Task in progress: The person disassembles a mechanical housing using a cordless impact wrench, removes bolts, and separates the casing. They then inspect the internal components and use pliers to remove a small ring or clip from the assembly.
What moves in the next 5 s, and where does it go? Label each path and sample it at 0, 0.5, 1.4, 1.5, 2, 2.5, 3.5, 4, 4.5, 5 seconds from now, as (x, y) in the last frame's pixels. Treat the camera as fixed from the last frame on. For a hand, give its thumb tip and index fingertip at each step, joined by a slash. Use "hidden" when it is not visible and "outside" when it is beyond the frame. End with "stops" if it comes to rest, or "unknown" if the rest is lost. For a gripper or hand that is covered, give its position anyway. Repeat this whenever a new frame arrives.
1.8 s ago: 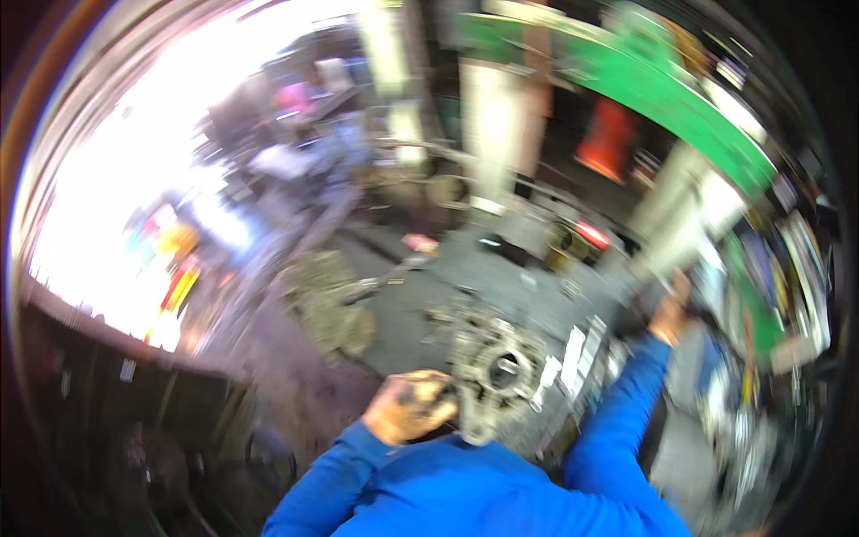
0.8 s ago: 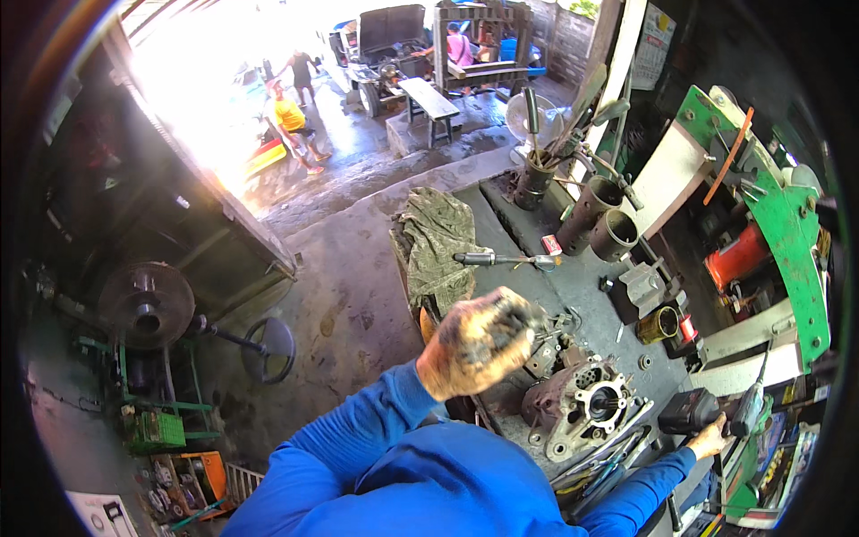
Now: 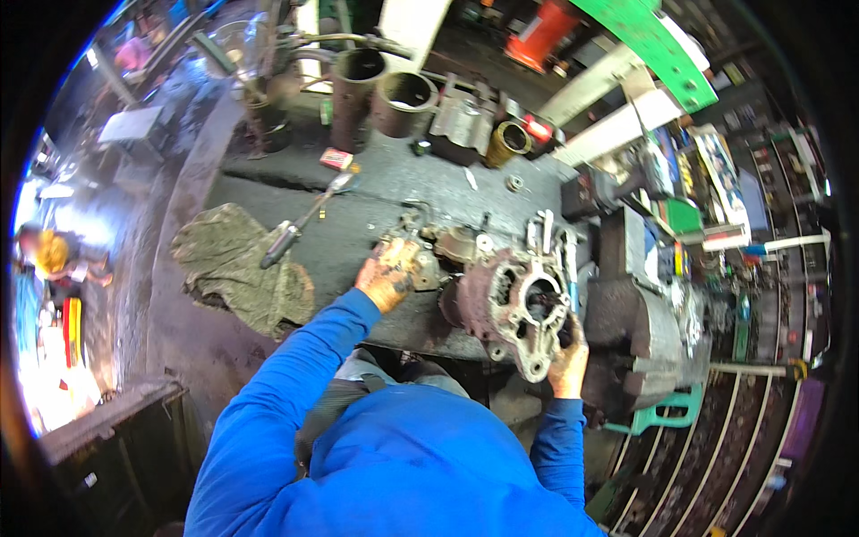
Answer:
alternator rear housing with stator: (526, 303) (528, 308) (521, 299) (521, 302) (526, 302) (538, 311) (562, 317) (574, 327) (619, 301) (728, 287)
alternator front housing with rotor and pulley: (481, 298) (506, 337) (502, 315) (508, 314) (565, 314) (589, 322) (605, 392) (621, 403) (635, 391) (788, 352)
left hand: (411, 281)/(416, 265) (488, 349)/(480, 257) (462, 362)/(440, 281) (468, 359)/(447, 271) (486, 357)/(477, 244) (510, 348)/(514, 254) (530, 379)/(543, 305) (529, 367)/(546, 312) (569, 320)/(592, 305) (683, 265)/(706, 285)
right hand: (552, 333)/(567, 309) (560, 293)/(539, 278) (558, 259)/(526, 250) (558, 261)/(523, 250) (571, 256)/(528, 242) (575, 278)/(542, 259) (588, 351)/(562, 317) (616, 372)/(588, 327) (626, 467)/(684, 378) (733, 317)/(728, 289)

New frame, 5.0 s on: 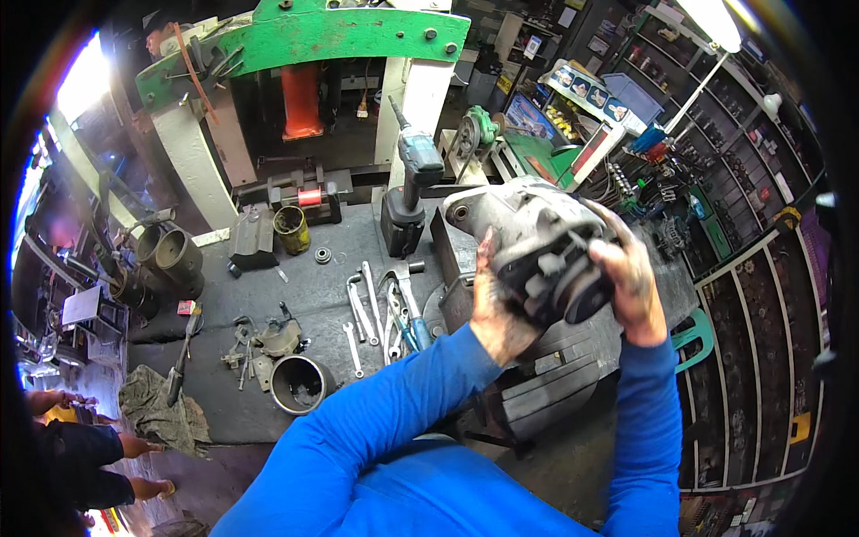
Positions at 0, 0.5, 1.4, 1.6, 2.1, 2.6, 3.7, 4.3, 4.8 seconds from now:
alternator rear housing with stator: (510, 219) (505, 185) (491, 244) (488, 239) (482, 249) (495, 236) (481, 224) stops
alternator front housing with rotor and pulley: (557, 271) (495, 221) (463, 196) (460, 190) (452, 199) (464, 185) (449, 191) (443, 124) (243, 361)
left hand: (478, 232)/(548, 229) (478, 220)/(515, 208) (487, 245)/(466, 181) (484, 235)/(467, 190) (477, 245)/(455, 182) (493, 224)/(482, 169) (482, 237)/(453, 169) (444, 198)/(448, 156) (190, 368)/(237, 322)
right hand: (594, 246)/(579, 211) (517, 179)/(497, 173) (523, 127)/(504, 134) (532, 145)/(515, 150) (548, 169)/(518, 161) (549, 168)/(515, 159) (529, 167)/(510, 157) (572, 93)/(552, 68) (255, 371)/(243, 313)

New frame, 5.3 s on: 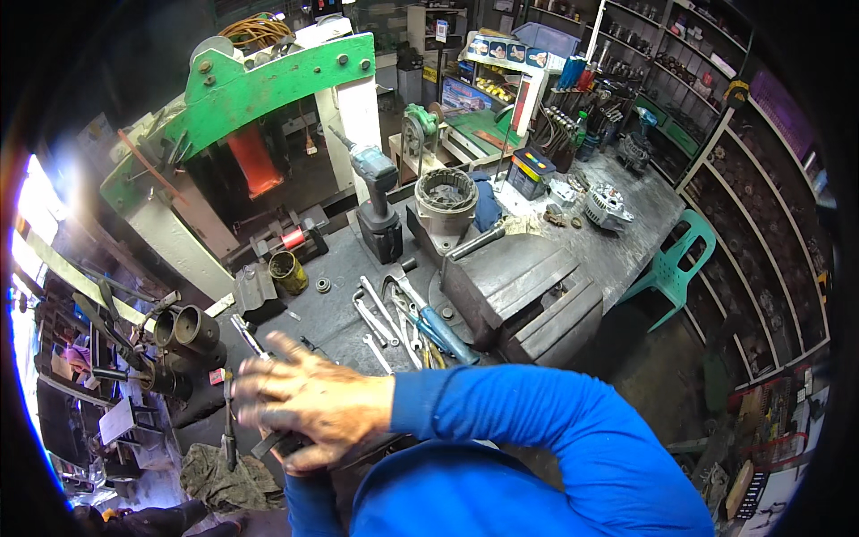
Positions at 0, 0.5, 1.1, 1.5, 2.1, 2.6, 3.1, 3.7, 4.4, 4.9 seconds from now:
alternator front housing with rotor and pulley: (282, 409) (310, 395) (324, 382) (325, 398) (331, 400) (328, 399) stops
left hand: (277, 409)/(280, 374) (259, 407)/(273, 377) (284, 405)/(287, 382) (297, 430)/(296, 407) (297, 425)/(296, 408) (292, 423)/(284, 411) (247, 450)/(204, 442) (284, 359)/(230, 336) (401, 219)/(386, 239) (427, 211)/(427, 221)
right hand: (296, 454)/(257, 410) (322, 368)/(320, 352) (333, 373)/(323, 354) (346, 391)/(332, 363) (453, 353)/(450, 330) (571, 270)/(576, 252) (570, 284)/(570, 259) (574, 289)/(576, 262) (554, 299)/(563, 277) (549, 296)/(560, 276)

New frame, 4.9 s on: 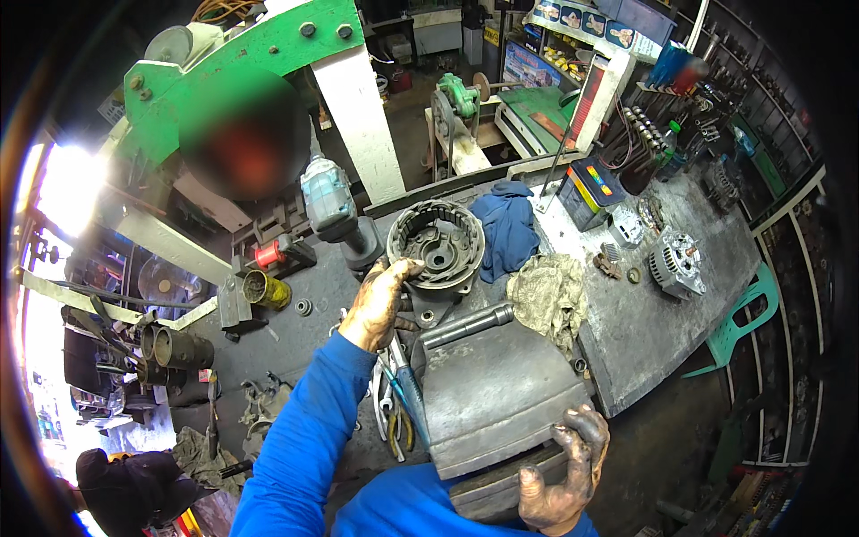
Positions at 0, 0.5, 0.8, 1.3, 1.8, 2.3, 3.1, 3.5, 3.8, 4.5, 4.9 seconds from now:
alternator rear housing with stator: (436, 251) (405, 278) (364, 410) (342, 533) outside outside (251, 494) (257, 483) (259, 477) stops
left hand: (410, 261)/(418, 264) (351, 307)/(366, 280) (324, 440)/(336, 379) outside/(318, 494) outside/(287, 530) outside/(273, 522) (237, 498)/(244, 471) (239, 480)/(252, 466) (241, 469)/(255, 463) (238, 466)/(246, 458) (239, 462)/(247, 454)
right hand: (514, 470)/(554, 430) (523, 462)/(561, 425) (529, 460)/(565, 420) outside/(456, 521) outside/(344, 524) (327, 536)/(320, 506) (277, 498)/(286, 476) (281, 492)/(294, 471) (281, 492)/(292, 473) (289, 494)/(302, 472) (283, 491)/(300, 469)

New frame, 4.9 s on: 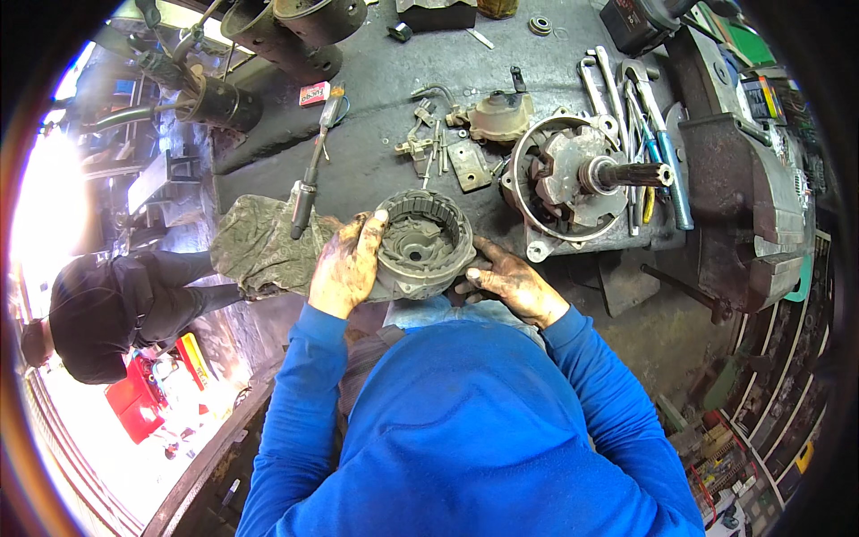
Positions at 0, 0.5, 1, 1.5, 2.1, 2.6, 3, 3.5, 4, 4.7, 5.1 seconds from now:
alternator rear housing with stator: (420, 243) (412, 235) (403, 235) (399, 236) (396, 228) (402, 234) (398, 236) (390, 228) (384, 251) (378, 286) (378, 279)
left hand: (378, 227)/(376, 217) (363, 202)/(365, 208) (349, 204)/(358, 203) (345, 209)/(355, 204) (344, 196)/(351, 192) (410, 219)/(392, 208) (366, 242)/(368, 224) (341, 221)/(352, 204) (384, 305)/(361, 222) (393, 336)/(319, 269) (399, 334)/(320, 261)
right hand: (469, 271)/(465, 242) (440, 275)/(476, 213) (424, 239)/(450, 197) (437, 223)/(441, 204) (413, 252)/(441, 187) (409, 261)/(433, 189) (411, 257)/(431, 186) (414, 242)/(436, 180) (427, 283)/(436, 206) (507, 282)/(501, 254) (583, 334)/(590, 327)

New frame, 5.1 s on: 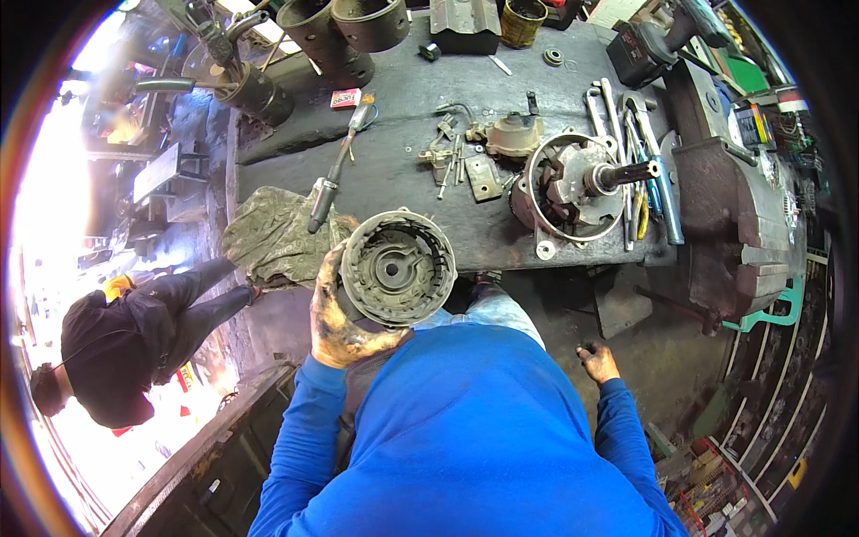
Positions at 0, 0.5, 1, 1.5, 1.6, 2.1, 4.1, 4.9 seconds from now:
alternator rear housing with stator: (397, 268) (400, 258) (410, 251) (396, 224) (393, 223) (463, 232) stops
alternator front housing with rotor and pulley: (577, 185) (577, 185) (577, 185) (577, 185) (577, 185) (577, 185) (549, 173) (483, 175)
left hand: (409, 327)/(342, 248) (400, 320)/(360, 236) (357, 226)/(410, 244) (350, 209)/(392, 236) (346, 212)/(385, 237) (489, 241)/(456, 178) (543, 245)/(548, 220) (486, 149)/(451, 134)
right hand: (578, 351)/(584, 345) (571, 361)/(571, 360) (557, 371)/(560, 368) (552, 360)/(555, 359) (554, 354)/(557, 352) (561, 321)/(562, 321) (589, 129)/(557, 127) (464, 239)/(519, 162)

